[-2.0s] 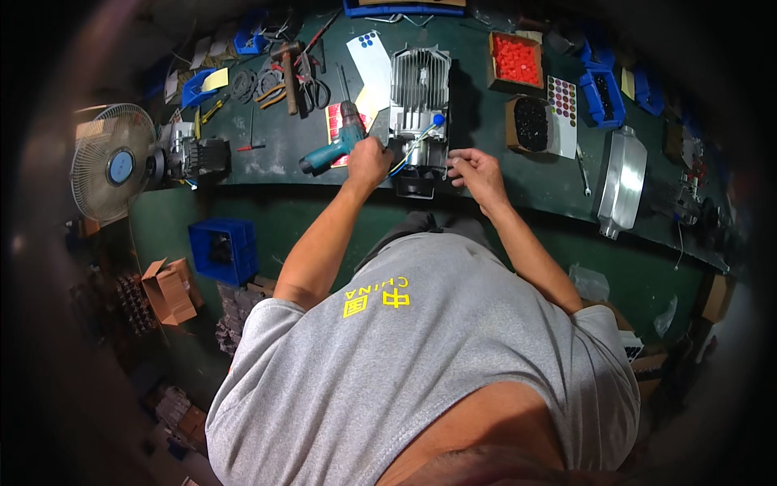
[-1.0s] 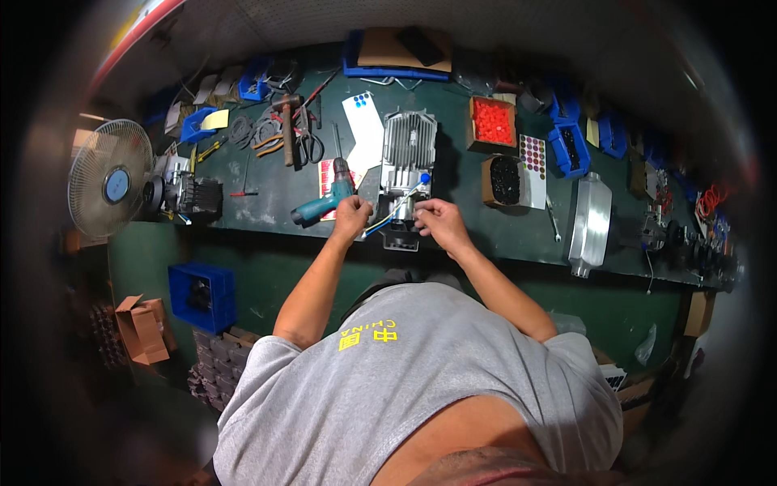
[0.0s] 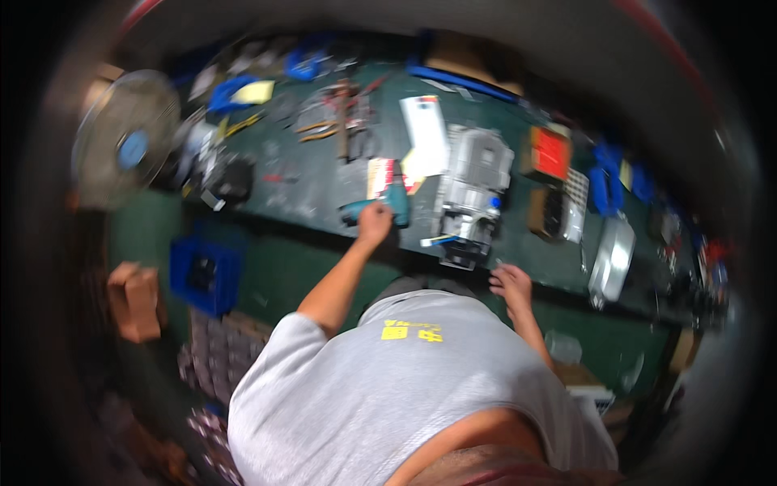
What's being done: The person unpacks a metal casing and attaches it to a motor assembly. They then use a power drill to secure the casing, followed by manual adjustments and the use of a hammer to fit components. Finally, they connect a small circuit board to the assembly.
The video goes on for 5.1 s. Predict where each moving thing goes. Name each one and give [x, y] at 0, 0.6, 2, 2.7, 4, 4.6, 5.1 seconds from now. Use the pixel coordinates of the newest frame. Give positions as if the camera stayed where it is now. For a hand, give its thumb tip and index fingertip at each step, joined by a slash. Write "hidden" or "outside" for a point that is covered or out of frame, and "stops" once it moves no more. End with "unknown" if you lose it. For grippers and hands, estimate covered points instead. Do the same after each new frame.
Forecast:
sensor lead with white tip and red connector: hidden hidden hidden hidden [680, 234] [649, 236] [645, 258]
left hand: [385, 210]/[384, 215] [390, 225]/[388, 230] [541, 233]/[546, 235] [561, 257]/[565, 258] [674, 234]/[675, 239] [650, 241]/[644, 246] [647, 255]/[642, 260]
right hand: [497, 269]/[495, 266] [494, 271]/[491, 267] [648, 316]/[646, 312] [675, 233]/[673, 231] [674, 283]/[674, 272] [664, 248]/[665, 246] [648, 248]/[648, 247]

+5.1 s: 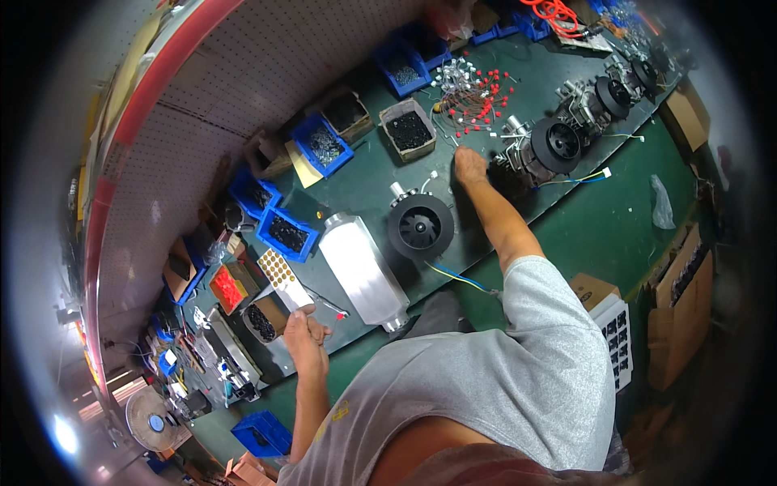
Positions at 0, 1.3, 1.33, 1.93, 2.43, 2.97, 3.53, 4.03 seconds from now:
sensor lead with white tip and red connector: [306, 310] [271, 396] [270, 398] [271, 436] [218, 394] [213, 352] stops
thin metal wire clip: [453, 142] [290, 324] [281, 337] [261, 416] [219, 370] [219, 321] [210, 323] [217, 325]
left hand: [297, 311]/[313, 309] [277, 404]/[287, 394] [277, 410]/[286, 400] [276, 439]/[278, 436] [226, 406]/[227, 407] [216, 357]/[215, 359] [219, 356]/[217, 357] [218, 357]/[212, 346]
right hand: [461, 157]/[462, 155] [282, 339]/[281, 333] [279, 355]/[277, 349] [261, 434]/[262, 430] [216, 382]/[217, 379] [212, 331]/[215, 325] [208, 333]/[207, 318] [213, 335]/[209, 318]

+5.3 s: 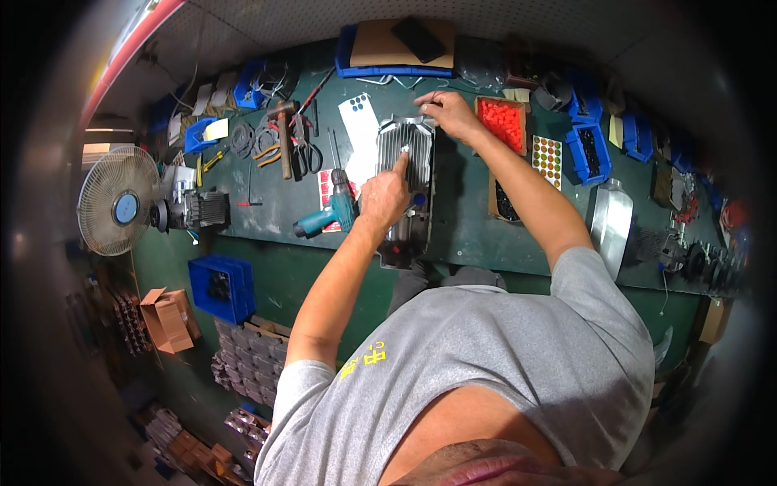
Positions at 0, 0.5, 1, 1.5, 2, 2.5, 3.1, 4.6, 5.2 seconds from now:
sensor lead with white tip and red connector: [404, 152] [405, 151] [405, 151] [405, 152] [405, 151] [404, 152] [404, 151] [400, 181] [401, 179]
thin metal wire clip: [431, 102] [420, 106] [418, 103] [418, 102] [415, 99] [416, 98] [417, 97] hidden hidden
left hand: [399, 180]/[402, 155] [400, 182]/[402, 156] [400, 181]/[402, 156] [400, 182]/[401, 156] [400, 181]/[402, 157] [401, 181]/[402, 157] [400, 182]/[402, 156] [405, 185]/[398, 178] [401, 191]/[398, 187]
right hand: [423, 109]/[417, 104] [418, 111]/[410, 107] [418, 108]/[410, 106] [417, 108]/[410, 105] [412, 106]/[406, 103] [413, 102]/[409, 101] [410, 103]/[408, 100] [411, 149]/[404, 143] [412, 150]/[405, 143]

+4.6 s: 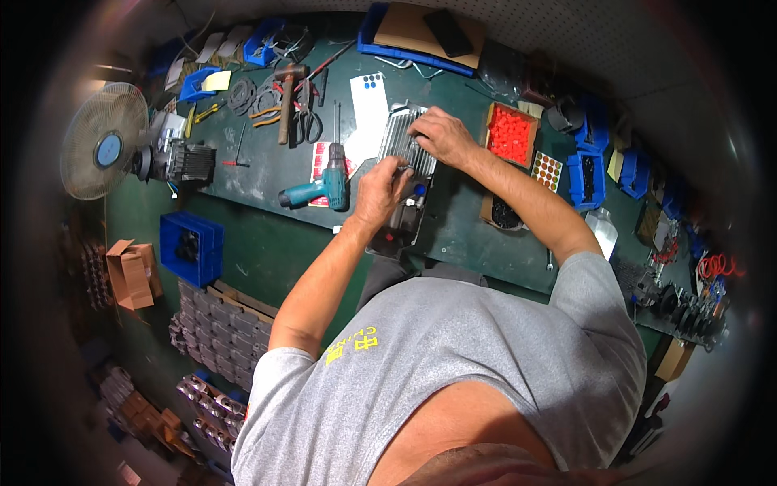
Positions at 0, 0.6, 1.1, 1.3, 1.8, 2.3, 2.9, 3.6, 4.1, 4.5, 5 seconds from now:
sensor lead with white tip and red connector: [404, 168] [405, 166] [409, 156] [408, 155] [406, 178] [410, 189] hidden hidden hidden hidden hidden
left hand: [409, 172]/[403, 164] [402, 178]/[400, 173] [401, 177]/[398, 173] [403, 176]/[398, 170] [404, 200]/[399, 197] [407, 210]/[404, 204] [378, 265]/[372, 247] [96, 351]/[118, 350] [229, 297]/[258, 296] [488, 280]/[491, 276] [544, 256]/[543, 242]
right hand: [420, 138]/[415, 130] [421, 140]/[415, 131] [410, 169]/[417, 142] [409, 172]/[422, 140] [409, 174]/[444, 148] [414, 177]/[444, 150] [428, 175]/[454, 150] [421, 179]/[451, 151] [407, 173]/[443, 146] [399, 167]/[437, 144] [386, 166]/[424, 141]

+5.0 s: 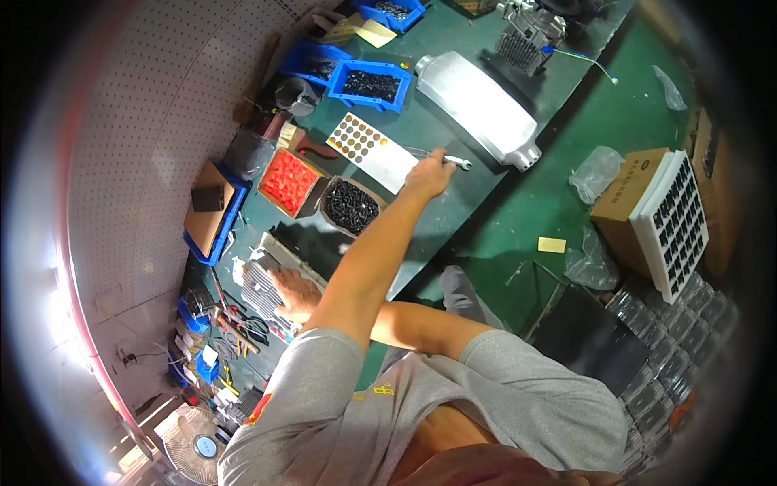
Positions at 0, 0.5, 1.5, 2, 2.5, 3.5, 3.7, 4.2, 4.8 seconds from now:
silver open-end wrench: [444, 158] [441, 168] [259, 309] [297, 342] [299, 335] [295, 334] stops
left hand: [452, 166]/[440, 157] [456, 167]/[443, 162] [280, 341]/[270, 320] [295, 355]/[299, 338] [301, 348]/[300, 328] [298, 346]/[295, 326] [301, 342]/[296, 323] [297, 339]/[296, 322] [292, 338]/[294, 322]
right hand: [279, 311]/[272, 269] [280, 312]/[272, 268] [292, 302]/[280, 263] [285, 305]/[281, 261] [289, 301]/[285, 258] [292, 299]/[288, 258] [292, 298]/[288, 258] [295, 297]/[288, 260] [292, 300]/[282, 262]

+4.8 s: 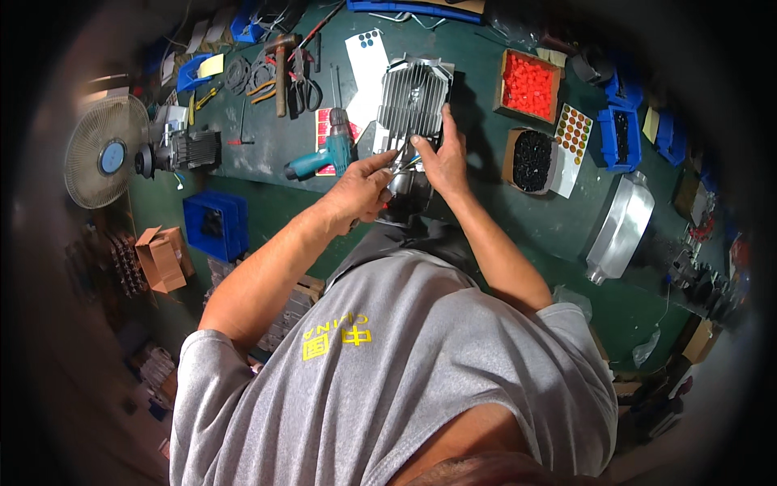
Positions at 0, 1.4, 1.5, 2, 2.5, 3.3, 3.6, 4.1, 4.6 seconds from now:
silver open-end wrench: [396, 166] [396, 163] [401, 164] [401, 155] [404, 157] [408, 160] [406, 162] [402, 153] [402, 146]
left hand: [389, 172]/[396, 157] [391, 177]/[397, 152] [390, 182]/[398, 155] [381, 175]/[396, 149] [388, 181]/[395, 152] [411, 191]/[400, 155] [408, 186]/[400, 151] [382, 173]/[397, 146] [380, 164]/[402, 142]

